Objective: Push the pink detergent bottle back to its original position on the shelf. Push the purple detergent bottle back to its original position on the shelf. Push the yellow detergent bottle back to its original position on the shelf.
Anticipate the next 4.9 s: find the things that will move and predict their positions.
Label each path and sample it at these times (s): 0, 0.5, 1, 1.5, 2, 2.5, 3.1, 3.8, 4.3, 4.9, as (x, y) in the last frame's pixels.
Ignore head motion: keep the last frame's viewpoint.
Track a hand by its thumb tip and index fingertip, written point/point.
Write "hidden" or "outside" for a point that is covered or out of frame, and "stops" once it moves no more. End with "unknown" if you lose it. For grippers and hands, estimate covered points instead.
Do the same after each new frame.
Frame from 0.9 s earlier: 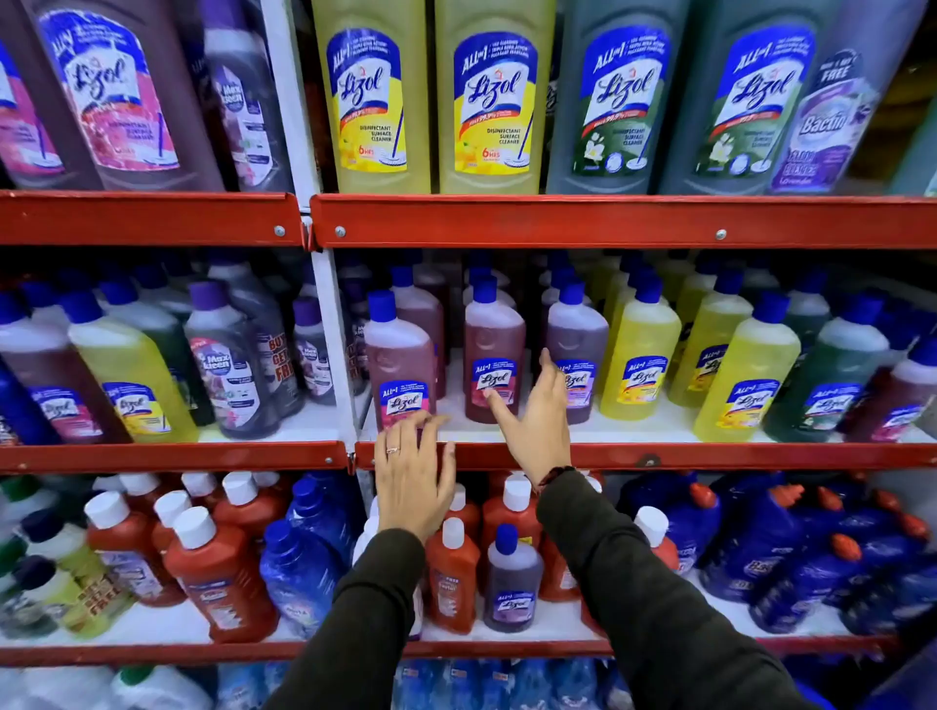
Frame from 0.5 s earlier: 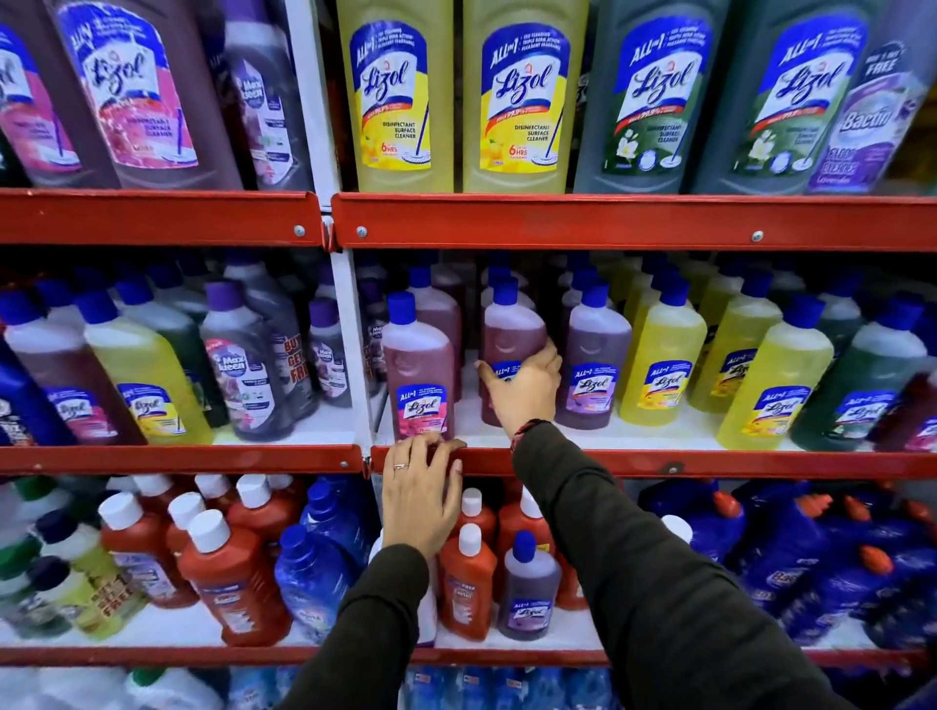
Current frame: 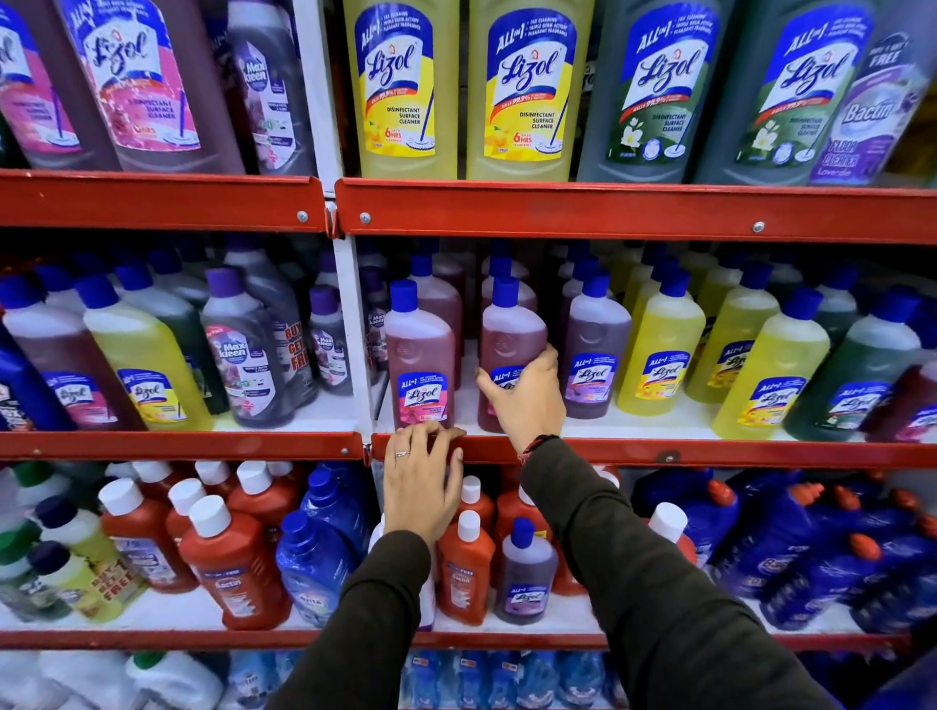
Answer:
yellow Lizol detergent bottle: (663, 347) (663, 347) (663, 347) (663, 347) (663, 347) (666, 345) (665, 352) (679, 363) stops
left hand: (451, 454)/(448, 439) (450, 452)/(445, 441) (452, 448)/(447, 441) (452, 449)/(445, 441) (460, 453)/(445, 442) (475, 466)/(449, 440) (483, 472)/(456, 438) (482, 470)/(456, 438) (673, 443)/(662, 391) (695, 379)/(651, 357)
right hand: (476, 368)/(538, 351) (480, 369)/(552, 345) (555, 361)/(622, 357) (560, 378)/(616, 370) (561, 384)/(620, 373) (657, 337)/(715, 344) (632, 360)/(696, 345) (645, 375)/(699, 362) (728, 367)/(715, 359) (733, 382)/(699, 373)

